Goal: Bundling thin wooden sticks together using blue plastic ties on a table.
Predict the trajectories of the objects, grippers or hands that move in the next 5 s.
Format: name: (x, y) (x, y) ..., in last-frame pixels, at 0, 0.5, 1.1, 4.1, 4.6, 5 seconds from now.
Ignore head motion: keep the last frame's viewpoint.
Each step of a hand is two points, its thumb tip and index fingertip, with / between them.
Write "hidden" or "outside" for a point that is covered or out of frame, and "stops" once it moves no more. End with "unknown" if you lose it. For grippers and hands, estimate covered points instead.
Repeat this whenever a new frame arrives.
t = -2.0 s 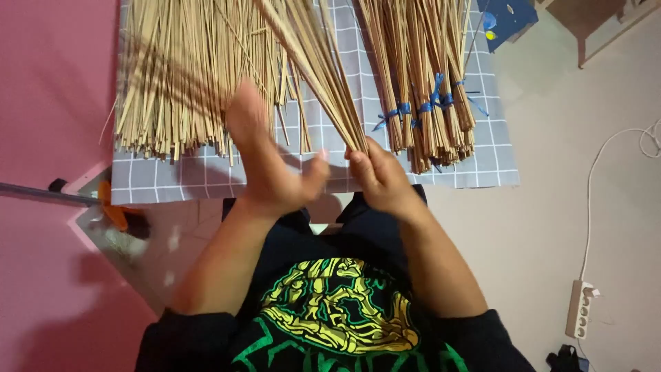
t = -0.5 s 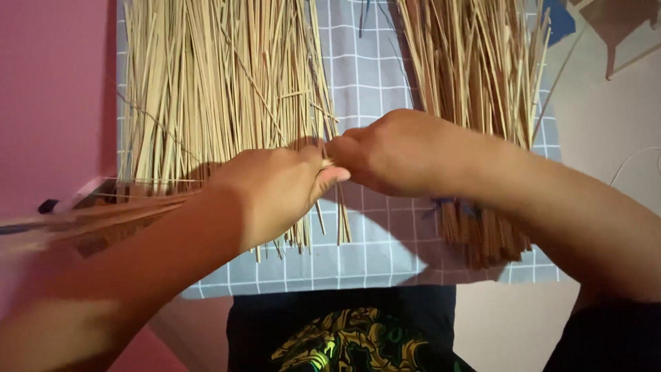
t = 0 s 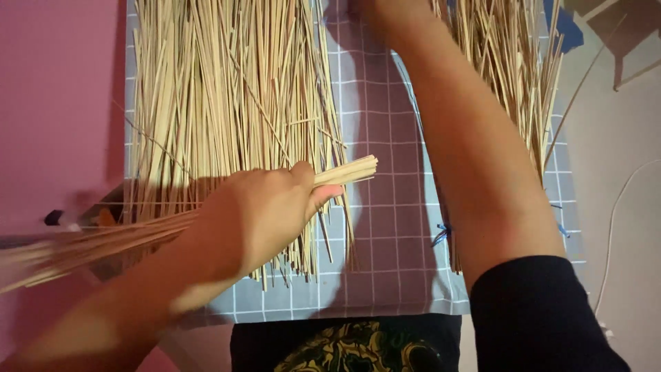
bundle of thin wooden sticks: (186, 222) (188, 244) (265, 338) outside outside outside
blue plastic tie: hidden (445, 50) (470, 103) hidden (424, 317) (441, 291)
left hand: (339, 199)/(296, 209) (358, 193)/(313, 207) (428, 281)/(380, 264) outside/(449, 349) outside/(438, 326) unknown

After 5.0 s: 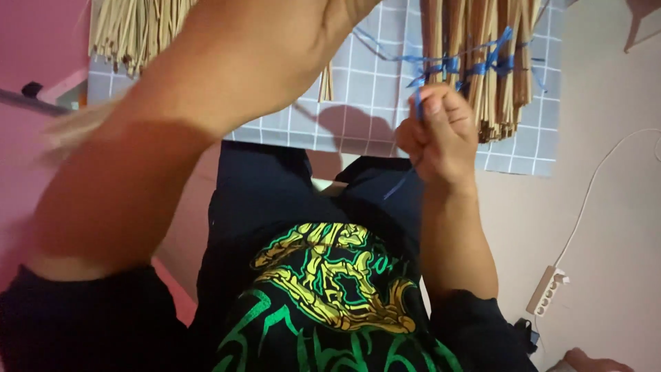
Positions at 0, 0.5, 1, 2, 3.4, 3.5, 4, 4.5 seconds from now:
bundle of thin wooden sticks: (276, 107) (280, 144) (267, 144) (247, 129) (237, 135) (251, 138) (256, 161) (260, 165)
blue plastic tie: (417, 106) (389, 75) (390, 83) (391, 104) (405, 133) (402, 161) (367, 117) (380, 93)
right hand: (433, 98)/(421, 101) (398, 96)/(387, 97) (398, 111)/(390, 97) (410, 114)/(418, 125) (426, 115)/(429, 126) (421, 128)/(412, 142) (383, 125)/(379, 137) (379, 117)/(382, 119)

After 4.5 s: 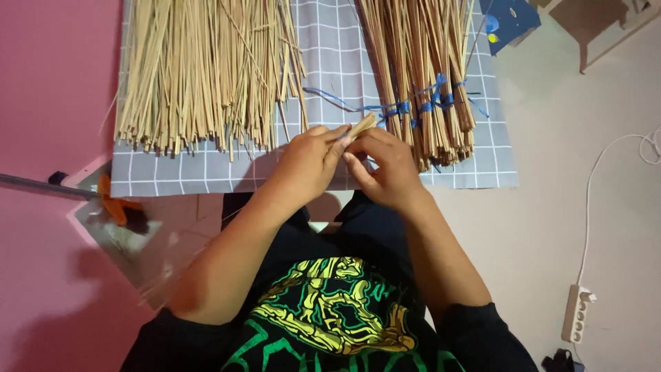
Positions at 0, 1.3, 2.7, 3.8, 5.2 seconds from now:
bundle of thin wooden sticks: (253, 207) (276, 209) (294, 205) (303, 187) (300, 191)
left hand: (344, 140)/(349, 132) (335, 137)/(343, 129) (339, 132)/(329, 125) (341, 120)/(348, 116) (327, 108)/(322, 86)
right hand: (345, 154)/(349, 155) (342, 124)/(340, 123) (348, 129)/(343, 130) (343, 129)/(342, 123) (356, 132)/(351, 133)

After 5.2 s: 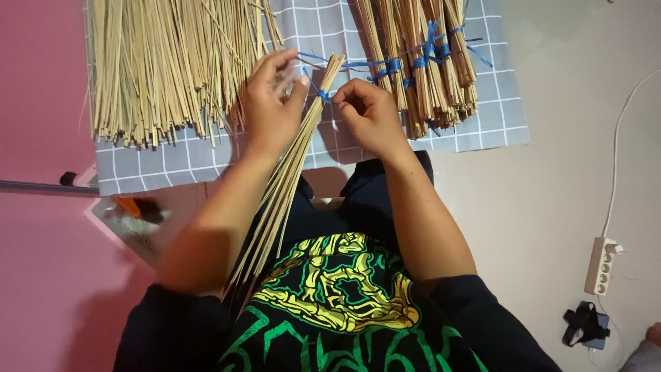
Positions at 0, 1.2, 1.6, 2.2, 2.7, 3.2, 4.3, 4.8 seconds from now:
bundle of thin wooden sticks: (287, 174) (173, 231) outside outside outside outside hidden hidden
blue plastic tie: (323, 95) hidden hidden hidden (436, 98) (445, 57) hidden hidden
left hand: (304, 79)/(296, 54) (275, 188)/(273, 176) (301, 142)/(201, 98) (313, 66)/(337, 64) (320, 116)/(315, 73) (320, 127)/(321, 110) (297, 104)/(297, 103) (135, 28)/(60, 18)
right hand: (341, 103)/(335, 104) (291, 158)/(262, 137) (317, 99)/(309, 95) (312, 132)/(304, 114) (436, 42)/(430, 48) (430, 23)/(448, 7) (323, 100)/(317, 100) (327, 96)/(322, 96)

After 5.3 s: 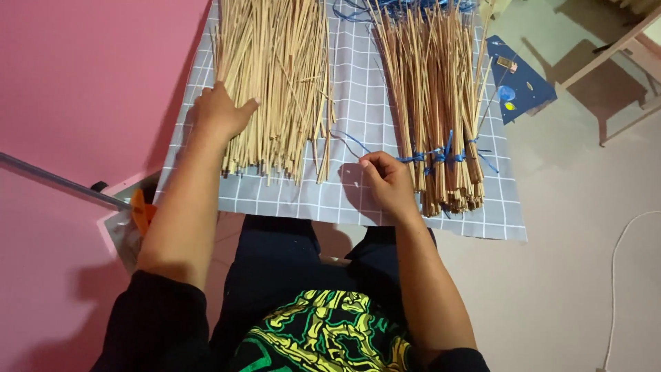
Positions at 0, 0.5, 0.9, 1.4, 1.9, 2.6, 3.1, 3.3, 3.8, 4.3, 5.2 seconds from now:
bundle of thin wooden sticks: hidden hidden hidden (207, 84) (207, 82) (188, 64) (183, 43) (254, 35) (433, 36) (438, 50) (377, 47)
left hand: (255, 104)/(222, 93) (210, 68)/(169, 66) (217, 77)/(193, 76) (217, 84)/(194, 81) (219, 84)/(194, 74) (190, 77)/(177, 61) outside/(176, 3) (274, 26)/(275, 72) (405, 144)/(388, 155) (400, 155)/(383, 166) (387, 144)/(369, 157)
right hand: (365, 162)/(359, 163) (364, 159)/(359, 164) (363, 159)/(358, 164) (363, 159)/(359, 163) (363, 159)/(359, 163) (364, 159)/(359, 163) (366, 159)/(361, 161) (384, 158)/(380, 158) (357, 179)/(347, 164) (352, 183)/(343, 170) (354, 176)/(344, 152)

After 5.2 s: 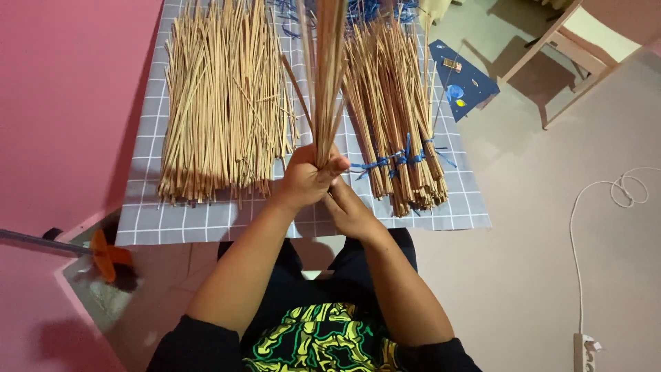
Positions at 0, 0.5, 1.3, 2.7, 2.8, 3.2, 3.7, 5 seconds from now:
bundle of thin wooden sticks: (328, 67) (336, 78) (346, 77) (274, 97) (273, 95) (353, 94) (396, 85) (389, 108)
left hand: (351, 157)/(336, 170) (351, 160)/(345, 142) (355, 170)/(339, 150) (299, 156)/(307, 150) (295, 152)/(305, 151) (359, 147)/(350, 157) (358, 186)/(349, 191) (351, 194)/(340, 194)
right hand: (325, 191)/(311, 169) (321, 187)/(309, 169) (326, 188)/(311, 180) (303, 187)/(296, 189) (303, 192)/(296, 191) (351, 175)/(363, 134) (349, 144)/(343, 128) (325, 140)/(332, 163)

